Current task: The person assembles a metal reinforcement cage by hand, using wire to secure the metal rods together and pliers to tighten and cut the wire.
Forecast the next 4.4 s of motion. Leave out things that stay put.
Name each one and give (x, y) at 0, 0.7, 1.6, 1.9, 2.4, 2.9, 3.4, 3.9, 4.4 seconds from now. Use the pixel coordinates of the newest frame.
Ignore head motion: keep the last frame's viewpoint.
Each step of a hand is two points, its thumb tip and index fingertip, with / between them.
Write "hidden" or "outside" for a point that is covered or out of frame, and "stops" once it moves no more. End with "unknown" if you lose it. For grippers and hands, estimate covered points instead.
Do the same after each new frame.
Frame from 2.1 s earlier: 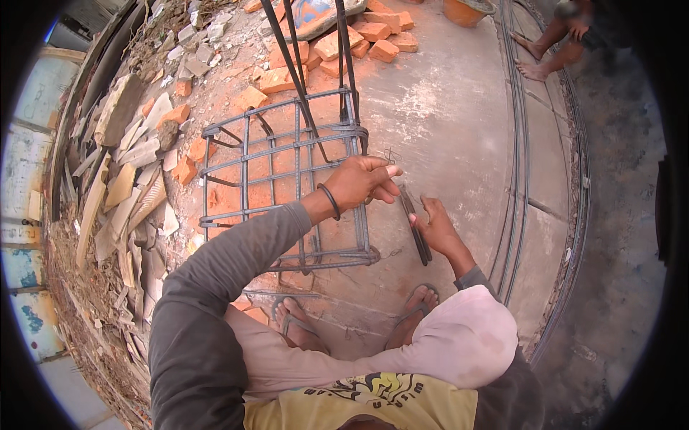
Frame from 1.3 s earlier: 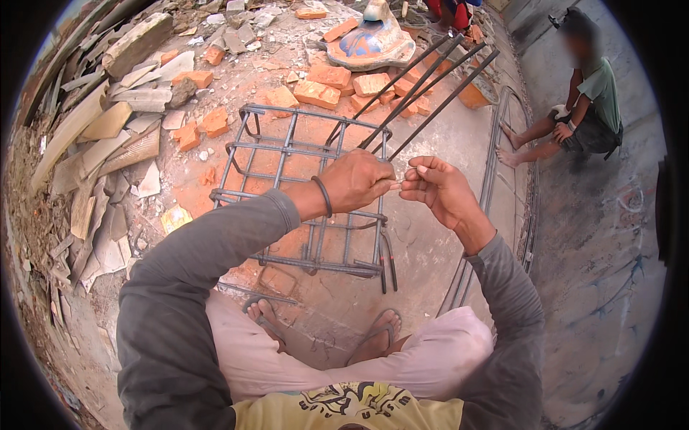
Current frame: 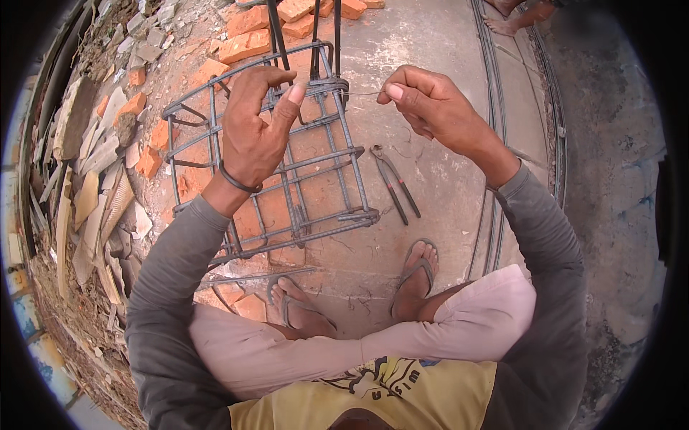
black pincer pliers with red-marked handles: (394, 183) (391, 174) (337, 126) (326, 124) (322, 122) (326, 125) (330, 126) (336, 120) (381, 116)
left hand: (313, 87)/(301, 86) (288, 200)/(280, 193) (282, 197)/(274, 194) (281, 199)/(274, 197) (281, 200)/(275, 202) (283, 198)/(277, 196) (284, 200)/(278, 198) (281, 193)/(277, 193) (283, 194)/(274, 194)
right hand: (391, 85)/(384, 100) (396, 207)/(404, 179) (374, 128)/(375, 123) (363, 124)/(370, 123) (360, 122)/(373, 122) (360, 120)/(369, 125) (357, 131)/(370, 136) (389, 149)/(371, 109) (417, 154)/(408, 117)

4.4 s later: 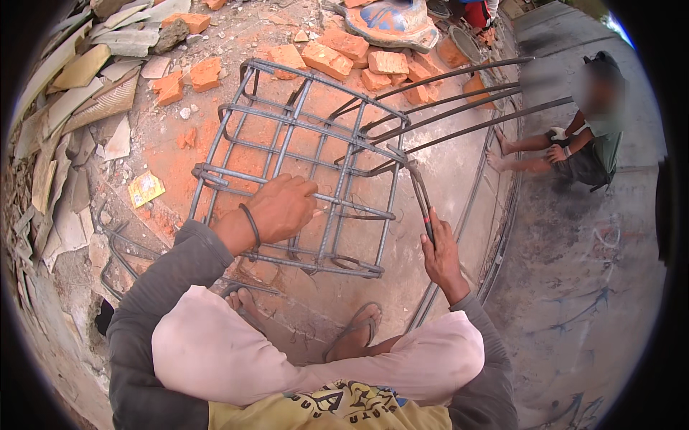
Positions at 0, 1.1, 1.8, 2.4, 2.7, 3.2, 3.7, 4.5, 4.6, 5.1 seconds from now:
black pincer pliers with red-marked handles: (422, 201) (393, 261) stops
thin metal tie wire: hidden (416, 216) (398, 175) (396, 161) (388, 141) (374, 136) (358, 139) (365, 151) stops
left hand: (317, 218)/(305, 213) (399, 210)/(388, 208) (386, 159)/(392, 149) (370, 164)/(357, 163) (350, 141)/(345, 132) (345, 141)/(336, 141) (334, 147)/(330, 145) (341, 151)/(337, 154) (342, 151)/(337, 154) (346, 165)/(340, 155)
right hand: (424, 239)/(433, 210) (439, 215)/(433, 217) (421, 185)/(414, 186) (422, 164)/(418, 163) (430, 149)/(430, 144) (405, 138)/(401, 132) (382, 132)/(376, 136) (389, 144)/(386, 141) (389, 143)/(387, 139) (391, 138)/(388, 138)

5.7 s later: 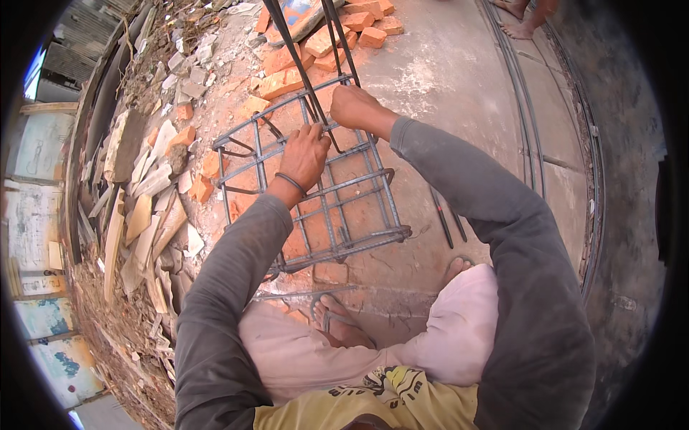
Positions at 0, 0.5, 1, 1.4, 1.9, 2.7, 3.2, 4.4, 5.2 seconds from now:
left hand: (324, 148)/(323, 146) (325, 136)/(324, 134) (321, 128)/(322, 131) (318, 125)/(319, 130) (318, 127)/(318, 131) (324, 136)/(322, 138) (327, 134)/(326, 137) (333, 146)/(333, 149) (328, 106)/(331, 109)
right hand: (336, 105)/(340, 106) (342, 110)/(342, 116) (345, 119)/(343, 114) (341, 135)/(340, 130) (347, 137)/(349, 132) (351, 122)/(356, 120) (352, 153)/(353, 148) (341, 117)/(347, 115) (331, 160)/(333, 156)

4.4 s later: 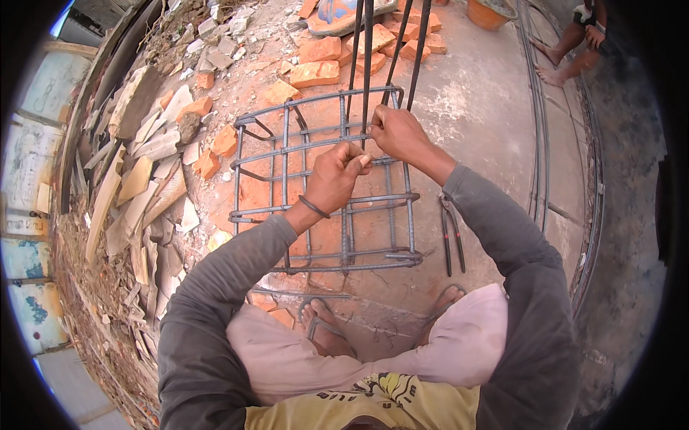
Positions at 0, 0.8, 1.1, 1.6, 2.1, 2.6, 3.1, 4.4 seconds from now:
left hand: (364, 156)/(363, 159) (368, 114)/(369, 118) (349, 145)/(342, 147) (377, 141)/(378, 155) (372, 152)/(376, 159) (361, 151)/(368, 153) (364, 156)/(367, 151) (346, 148)/(355, 140)
right hand: (375, 127)/(381, 127) (354, 168)/(357, 164) (365, 180)/(361, 161) (385, 160)/(378, 151) (376, 124)/(380, 121) (394, 98)/(391, 120) (395, 141)/(396, 139) (387, 136)/(397, 137)

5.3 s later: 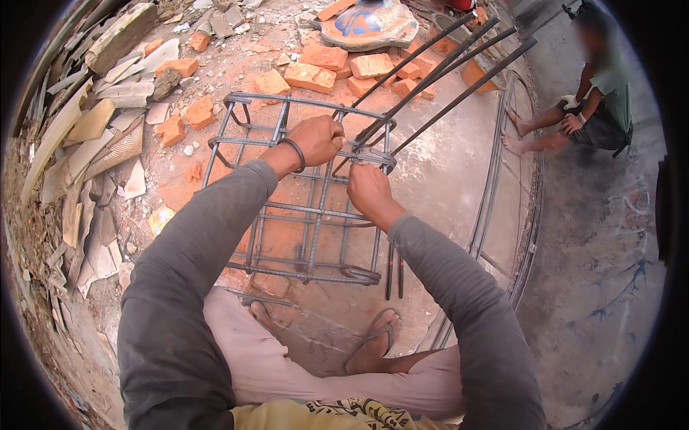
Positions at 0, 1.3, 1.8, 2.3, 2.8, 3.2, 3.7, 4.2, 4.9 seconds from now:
black pincer pliers with red-marked handles: (395, 264) (395, 264) (395, 264) (395, 264) (395, 264) (395, 264) (395, 264) (400, 257) (403, 251)
thin metal tie wire: (350, 152) (361, 156) (353, 152) (352, 155) (353, 156) (354, 155) (370, 153) (354, 157) (364, 158)
left hand: (339, 143)/(339, 141) (364, 142)/(361, 144) (352, 132)/(351, 131) (354, 136)/(346, 136) (347, 163)/(355, 155) (336, 153)/(340, 150) (381, 160)/(357, 161) (354, 140)/(338, 149) (347, 153)/(360, 166)
right hand: (355, 178)/(357, 180) (359, 172)/(364, 157) (348, 167)/(357, 146) (356, 174)/(355, 161) (355, 152)/(356, 151) (364, 159)/(366, 159) (355, 161)/(361, 168) (360, 165)/(354, 169) (392, 264)/(408, 254)

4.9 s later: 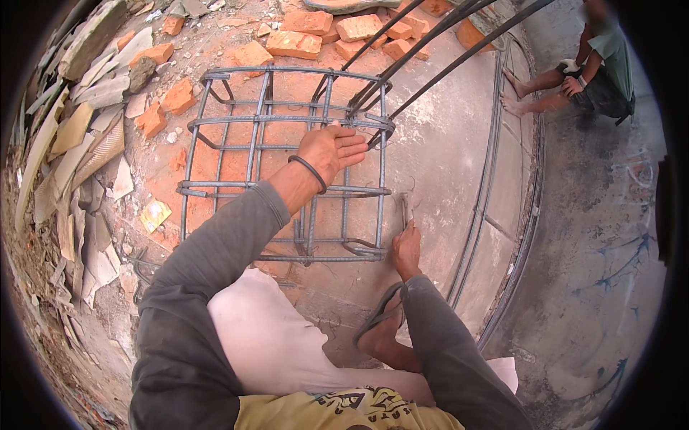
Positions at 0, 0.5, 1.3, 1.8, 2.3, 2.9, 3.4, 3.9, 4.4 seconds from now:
black pincer pliers with red-marked handles: (406, 220) (457, 210) (388, 150) (384, 164) (389, 153) (405, 151) (389, 147) (383, 166) (393, 150)
left hand: (338, 121)/(354, 133) (357, 131)/(366, 133) (373, 137)/(383, 142) (381, 125)/(394, 135) (372, 118)/(395, 138) (395, 136)/(401, 150) (389, 118)/(403, 129) (395, 118)/(407, 142) (394, 120)/(410, 135)
right hand: (395, 233)/(411, 221) (463, 228)/(449, 223) (424, 164)/(431, 162) (397, 175)/(410, 169) (425, 171)/(432, 161) (426, 168)/(428, 165) (441, 168)/(434, 135) (406, 170)/(407, 180) (443, 164)/(434, 133)

